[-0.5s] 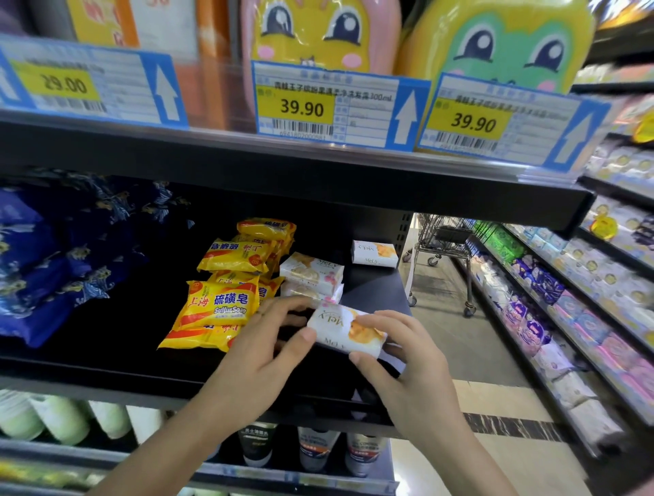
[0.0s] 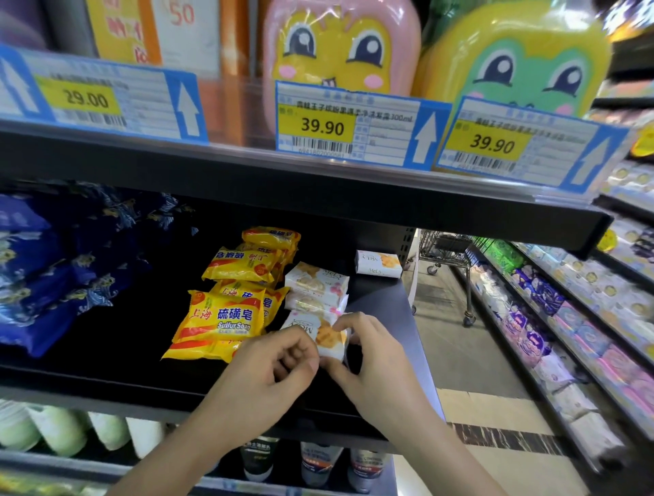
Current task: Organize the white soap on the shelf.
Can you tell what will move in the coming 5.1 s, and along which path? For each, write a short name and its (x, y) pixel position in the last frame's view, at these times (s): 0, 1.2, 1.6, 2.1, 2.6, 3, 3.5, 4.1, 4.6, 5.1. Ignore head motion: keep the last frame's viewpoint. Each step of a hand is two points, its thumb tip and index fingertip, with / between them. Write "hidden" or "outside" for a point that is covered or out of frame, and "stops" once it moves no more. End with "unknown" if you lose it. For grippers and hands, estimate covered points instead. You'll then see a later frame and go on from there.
white Mely soap box: (378, 264) (366, 271) (373, 281) (329, 349) (324, 350) (335, 350) (349, 354) (332, 345) (324, 350) (345, 346)
left hand: (313, 365)/(318, 366) (307, 360)/(313, 361) (307, 364)/(314, 365) (316, 351)/(316, 308) (305, 342)/(311, 319) (309, 346)/(314, 307) (324, 373)/(329, 323) (316, 349)/(318, 326) (305, 338)/(297, 308) (326, 366)/(315, 305)
right hand: (322, 362)/(333, 330) (362, 287)/(376, 261) (365, 302)/(385, 264) (334, 374)/(334, 318) (349, 388)/(342, 352) (352, 391)/(351, 351) (367, 358)/(366, 340) (359, 388)/(377, 321) (357, 386)/(334, 353) (371, 367)/(364, 334)

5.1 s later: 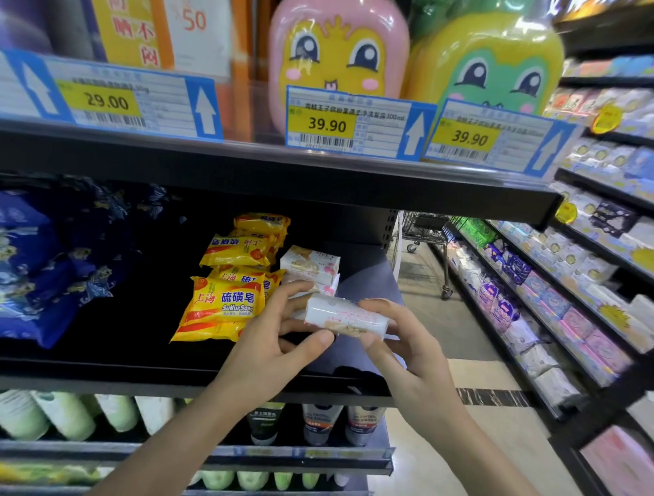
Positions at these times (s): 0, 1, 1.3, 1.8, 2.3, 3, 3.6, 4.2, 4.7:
white Mely soap box: (320, 309) (320, 309) (320, 309) (320, 309) (320, 309) (320, 309) (320, 309) (320, 309) (347, 294)
white Mely soap box: (345, 317) (340, 320) (376, 266) (363, 242) (372, 243) stops
white floral soap box: (310, 265) (310, 265) (310, 265) (322, 265) (318, 270) (318, 240) (367, 269) (366, 258) (366, 257)
white floral soap box: (312, 285) (312, 285) (312, 285) (312, 285) (317, 289) (344, 254) (365, 231) (371, 229) (371, 229)
left hand: (329, 336)/(314, 284) (327, 315)/(312, 283) (328, 283)/(326, 264) (304, 272)/(321, 245) (311, 277)/(324, 247) (315, 250)/(311, 219) (360, 274)/(361, 253) (326, 266)/(335, 252) (318, 313)/(329, 275)
right hand: (368, 334)/(360, 306) (341, 355)/(347, 300) (375, 287)/(382, 253) (369, 252)/(366, 236) (330, 289)/(322, 250) (349, 265)/(349, 228) (375, 232)/(374, 231) (366, 265)/(356, 252) (343, 312)/(330, 276)

